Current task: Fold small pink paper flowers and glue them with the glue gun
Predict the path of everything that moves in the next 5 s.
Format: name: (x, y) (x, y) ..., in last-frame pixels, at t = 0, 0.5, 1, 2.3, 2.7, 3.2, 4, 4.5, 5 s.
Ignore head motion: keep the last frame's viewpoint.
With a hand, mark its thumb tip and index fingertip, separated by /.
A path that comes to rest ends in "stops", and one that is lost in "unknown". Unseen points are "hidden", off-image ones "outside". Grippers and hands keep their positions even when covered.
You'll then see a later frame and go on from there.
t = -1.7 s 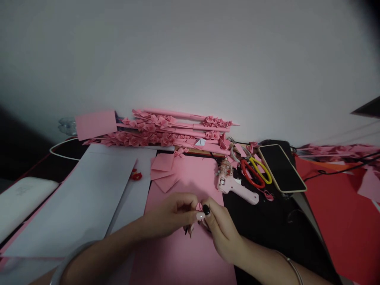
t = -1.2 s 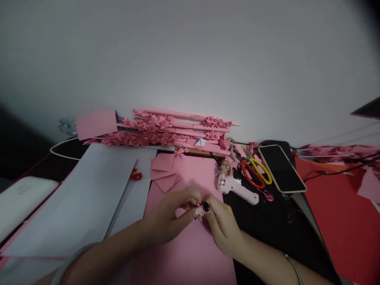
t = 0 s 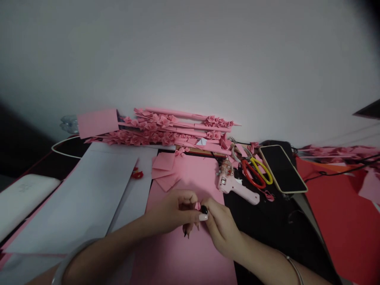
left hand: (207, 216)/(194, 215) (206, 211)/(196, 213) (204, 207)/(196, 207) (202, 206)/(196, 209) (197, 201)/(194, 210) (199, 201)/(193, 208) (199, 208)/(194, 202) (199, 206)/(193, 203) (197, 194)/(193, 203)
right hand: (204, 212)/(201, 224) (204, 208)/(204, 222) (207, 208)/(204, 219) (204, 210)/(202, 219) (203, 204)/(200, 218) (197, 205)/(193, 223) (200, 204)/(200, 215) (202, 203)/(203, 212) (204, 206)/(208, 212)

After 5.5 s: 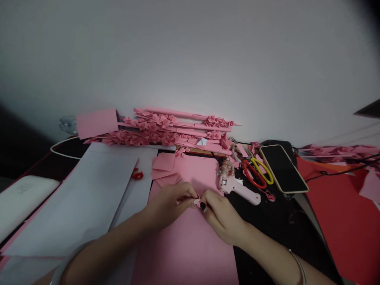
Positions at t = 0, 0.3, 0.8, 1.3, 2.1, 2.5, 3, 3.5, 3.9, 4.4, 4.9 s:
left hand: (195, 201)/(196, 203) (197, 201)/(196, 203) (200, 201)/(191, 196) (199, 198)/(196, 202) (197, 205)/(194, 216) (200, 208)/(195, 220) (199, 205)/(195, 217) (198, 203)/(193, 214) (200, 206)/(195, 217) (202, 200)/(197, 214) (199, 201)/(196, 215)
right hand: (206, 207)/(205, 212) (207, 208)/(206, 212) (206, 210)/(204, 215) (207, 201)/(203, 208) (202, 200)/(206, 211) (202, 198)/(207, 212) (205, 198)/(204, 203) (205, 201)/(202, 205) (202, 203)/(210, 215) (203, 200)/(210, 214) (203, 204)/(209, 217)

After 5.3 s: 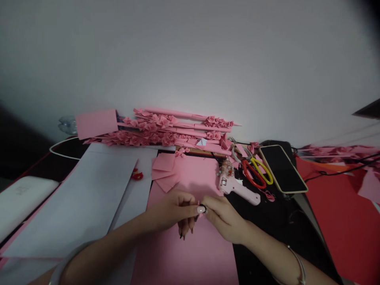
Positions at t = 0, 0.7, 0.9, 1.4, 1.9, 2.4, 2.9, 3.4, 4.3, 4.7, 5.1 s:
small pink paper flower: (199, 212) (201, 200) (201, 199) (199, 195) (198, 195) (198, 195) (198, 198) (196, 202) (189, 186) (189, 183) (187, 183)
pale pink glue gun: (233, 184) (233, 184) (233, 184) (233, 184) (233, 184) (233, 184) (233, 184) (233, 184) (233, 185) (238, 174) (244, 171)
left hand: (207, 210)/(195, 218) (195, 201)/(191, 214) (191, 200)/(193, 208) (199, 200)/(200, 197) (199, 199)/(195, 191) (197, 197)/(195, 190) (196, 202)/(203, 198) (199, 208)/(197, 203) (193, 188)/(190, 184) (190, 186)/(189, 179) (190, 187)/(188, 181)
right hand: (202, 209)/(209, 220) (206, 192)/(212, 214) (203, 196)/(206, 213) (202, 194)/(208, 204) (203, 195)/(205, 205) (202, 197)/(203, 205) (204, 200)/(206, 207) (203, 203)/(206, 212) (238, 190)/(237, 174) (240, 182)/(241, 176) (243, 176)/(247, 169)

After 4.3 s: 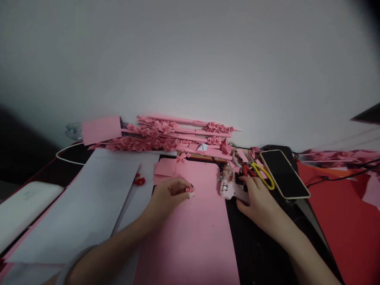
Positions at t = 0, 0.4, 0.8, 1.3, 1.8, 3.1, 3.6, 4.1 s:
pale pink glue gun: (233, 189) (239, 179) (245, 176) (252, 173) (261, 170) (229, 199) stops
left hand: (193, 193)/(191, 189) (191, 190)/(190, 184) (191, 192)/(189, 186) (191, 193)/(189, 187) (192, 193)/(190, 188) (196, 202)/(193, 194) stops
right hand: (239, 195)/(238, 178) (241, 186)/(241, 180) (243, 181)/(247, 173) (247, 179)/(252, 170) (253, 176)/(252, 177) (224, 205)/(232, 217) (221, 213)/(222, 210) (221, 211)/(222, 211)

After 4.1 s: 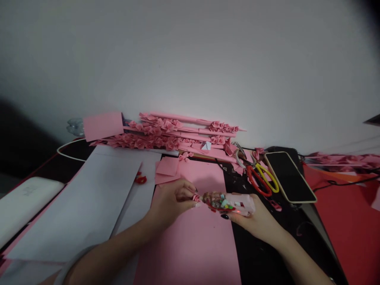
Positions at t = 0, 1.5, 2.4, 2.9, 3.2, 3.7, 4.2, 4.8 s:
pale pink glue gun: (233, 203) (240, 185) (248, 180) (251, 177) (247, 178) (239, 177) (246, 174) (252, 176)
left hand: (200, 205)/(195, 195) (200, 201)/(193, 192) (201, 201)/(195, 196) (202, 205)/(196, 199) stops
right hand: (224, 213)/(225, 213) (236, 191)/(237, 191) (250, 186)/(241, 190) (247, 186)/(240, 187) (244, 189)/(240, 182) (240, 189)/(238, 176) (243, 184)/(241, 180) (254, 182)/(244, 185)

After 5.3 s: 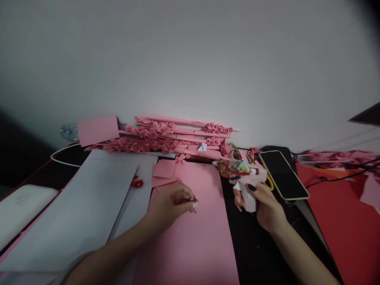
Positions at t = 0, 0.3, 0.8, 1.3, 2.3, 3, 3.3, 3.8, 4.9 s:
pale pink glue gun: (245, 177) (242, 172) (260, 166) (251, 171) (244, 180) stops
right hand: (248, 185)/(239, 189) (241, 182)/(241, 172) (255, 178)/(258, 169) (250, 173)/(253, 169) (251, 175)/(256, 178) (258, 173)/(260, 180) (257, 175)/(257, 183) (271, 169)/(269, 178) (272, 170)/(270, 176)

